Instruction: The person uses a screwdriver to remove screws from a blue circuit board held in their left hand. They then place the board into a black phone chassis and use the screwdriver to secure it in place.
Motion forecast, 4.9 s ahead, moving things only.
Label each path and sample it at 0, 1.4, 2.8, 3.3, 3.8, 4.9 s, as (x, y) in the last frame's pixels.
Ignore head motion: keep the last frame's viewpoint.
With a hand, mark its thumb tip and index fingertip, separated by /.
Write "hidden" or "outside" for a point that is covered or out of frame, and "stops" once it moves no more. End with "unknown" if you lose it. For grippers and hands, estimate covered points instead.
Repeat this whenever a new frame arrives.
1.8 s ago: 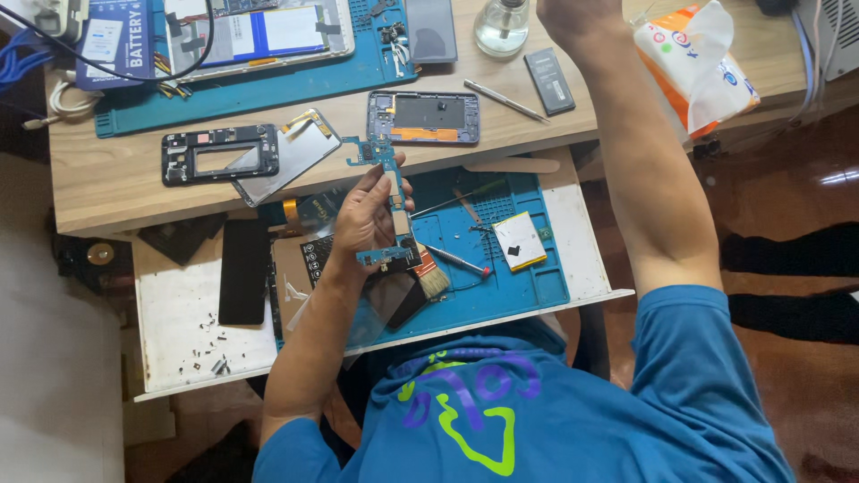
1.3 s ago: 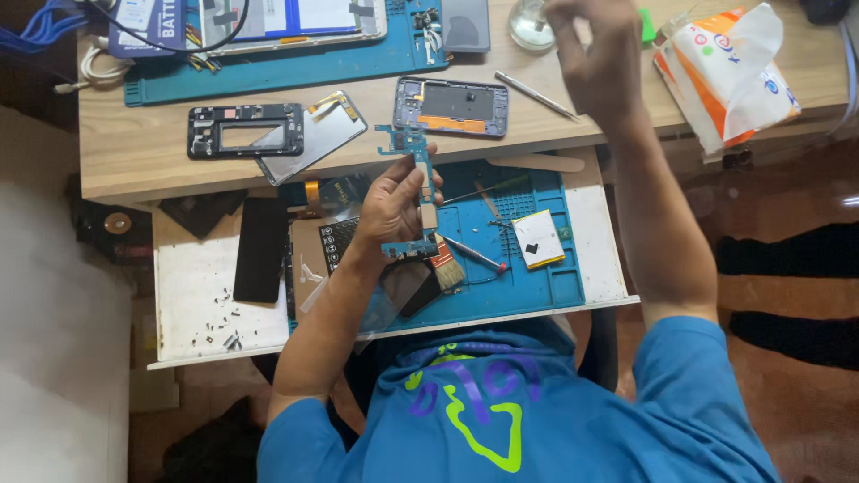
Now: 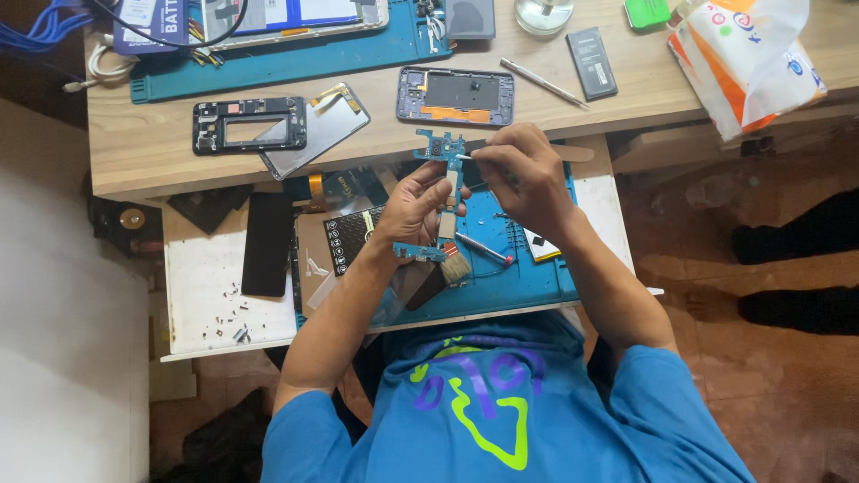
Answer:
thin white-tipped swab tool: (471, 158) (464, 167) (473, 167) (470, 164) (467, 175) (470, 169)

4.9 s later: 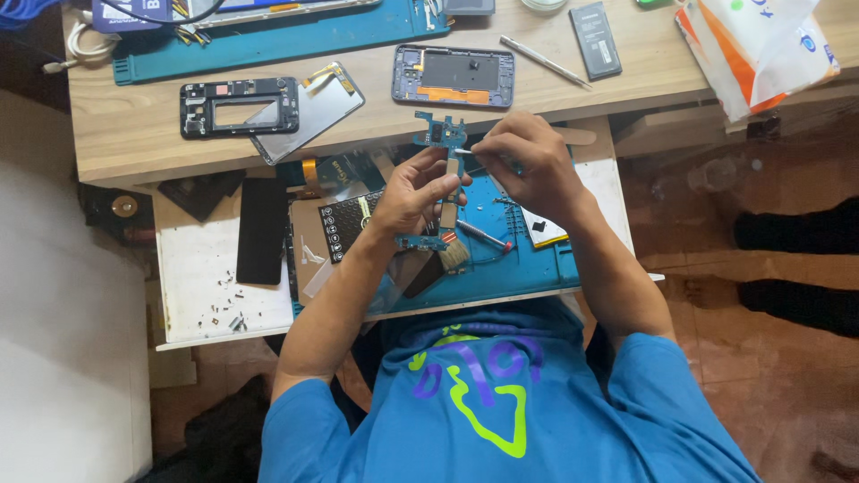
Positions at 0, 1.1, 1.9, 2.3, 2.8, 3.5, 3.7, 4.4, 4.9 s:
blue phone circuit board: (452, 181) (453, 180) (453, 180) (454, 178) (439, 168) (441, 169) (439, 167) (450, 176) (452, 178)
thin white-tipped swab tool: (470, 152) (463, 155) (461, 156) (464, 153) (456, 178) (452, 175) (456, 169) (460, 155) (459, 161)
left hand: (456, 179)/(460, 148) (457, 176)/(457, 140) (457, 177)/(459, 139) (450, 171)/(458, 141) (430, 156)/(444, 138) (432, 156)/(446, 137) (430, 156)/(445, 136) (440, 161)/(452, 143) (444, 164)/(457, 145)
right hand: (480, 152)/(475, 154) (475, 148)/(468, 150) (475, 149)/(469, 153) (478, 149)/(472, 155) (465, 172)/(458, 174) (461, 172)/(455, 176) (464, 169)/(459, 174) (471, 155)/(463, 162) (472, 156)/(464, 165)

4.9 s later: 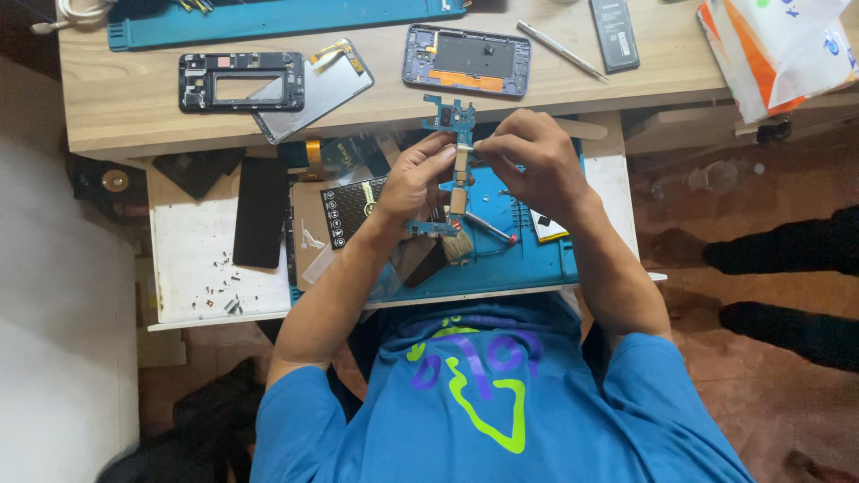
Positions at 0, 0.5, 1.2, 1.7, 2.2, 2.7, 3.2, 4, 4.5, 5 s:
blue phone circuit board: (460, 166) (461, 165) (467, 172) (468, 172) (469, 173) (471, 175) (474, 181) (468, 170) stops
thin white-tipped swab tool: (471, 149) (473, 147) (484, 133) (483, 129) (483, 132) (483, 137) (489, 132) hidden hidden hidden
left hand: (453, 152)/(467, 133) (453, 152)/(466, 131) (457, 162)/(474, 141) (460, 164)/(476, 141) (461, 163)/(475, 139) (464, 164)/(479, 141) (466, 169)/(484, 146) (461, 153)/(476, 139) (453, 154)/(465, 129) (456, 156)/(468, 132)
right hand: (485, 145)/(476, 153) (487, 145)/(478, 151) (495, 133)/(487, 139) (498, 128)/(489, 132) (492, 135)/(487, 138) (493, 134)/(488, 139) (500, 132)/(495, 131) unknown

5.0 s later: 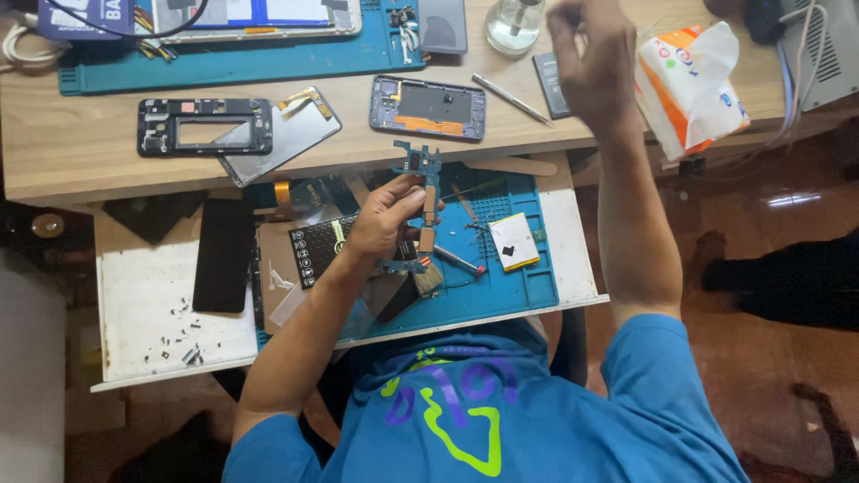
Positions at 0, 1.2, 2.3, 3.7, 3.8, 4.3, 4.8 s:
blue phone circuit board: (429, 208) (440, 220) stops
left hand: (421, 197)/(431, 174) (436, 208)/(448, 190) stops
right hand: (538, 47)/(539, 46) (466, 170)/(462, 172) (465, 178)/(462, 176) (475, 180)/(471, 179) (475, 180)/(471, 179) (475, 173)/(472, 172) (469, 182)/(464, 181)

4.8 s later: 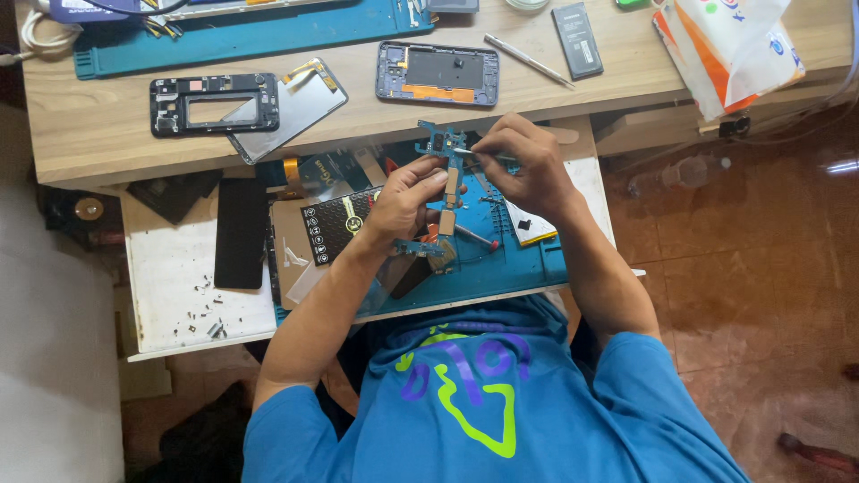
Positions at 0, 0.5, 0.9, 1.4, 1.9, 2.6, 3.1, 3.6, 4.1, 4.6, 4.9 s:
thin white-tipped swab tool: (467, 152) (461, 155) (460, 158) (461, 162) (462, 161) (454, 155) (453, 154) (453, 156) (450, 153) (449, 154) (447, 162)
right hand: (479, 149)/(474, 149) (472, 154)/(468, 154) (470, 157)/(465, 158) (471, 161)/(467, 164) (473, 159)/(470, 163) (469, 147)/(462, 155) (467, 147)/(462, 157) (466, 150)/(462, 157) (462, 152)/(458, 157) (461, 155)/(457, 158) (458, 158)/(454, 162)

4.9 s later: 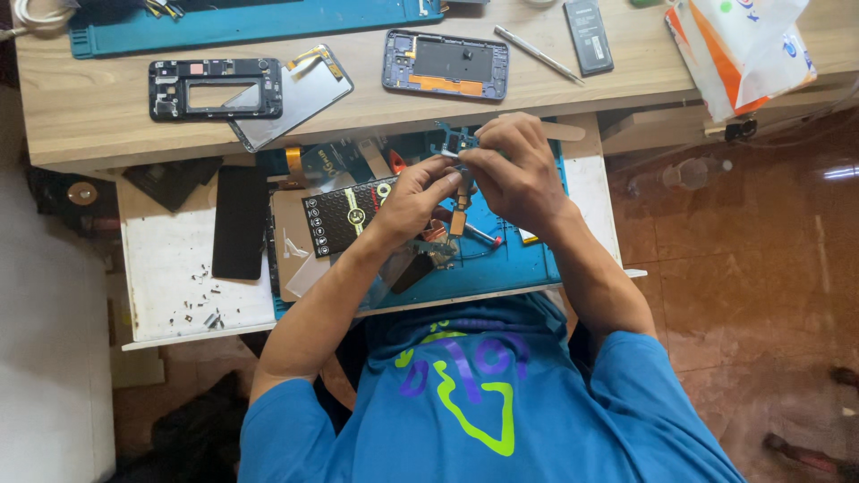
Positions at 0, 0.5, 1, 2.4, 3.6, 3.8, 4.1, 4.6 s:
blue phone circuit board: (463, 192) (462, 192) (454, 180) (381, 137) (369, 136) stops
thin white-tipped swab tool: (455, 156) (452, 160) (468, 148) (423, 192) (407, 193) (405, 194) (410, 189) (412, 200)
left hand: (457, 175)/(470, 158) (458, 174)/(471, 163) (449, 166)/(463, 149) (356, 123)/(360, 104) (337, 131)/(338, 106) (338, 131)/(339, 108) (338, 131)/(339, 107) (339, 128)/(353, 117)
right hand: (467, 153)/(463, 156) (468, 154)/(462, 158) (480, 150)/(474, 150) (436, 199)/(425, 190) (422, 193)/(417, 193) (418, 195)/(413, 193) (420, 195)/(418, 193) (424, 202)/(419, 204)

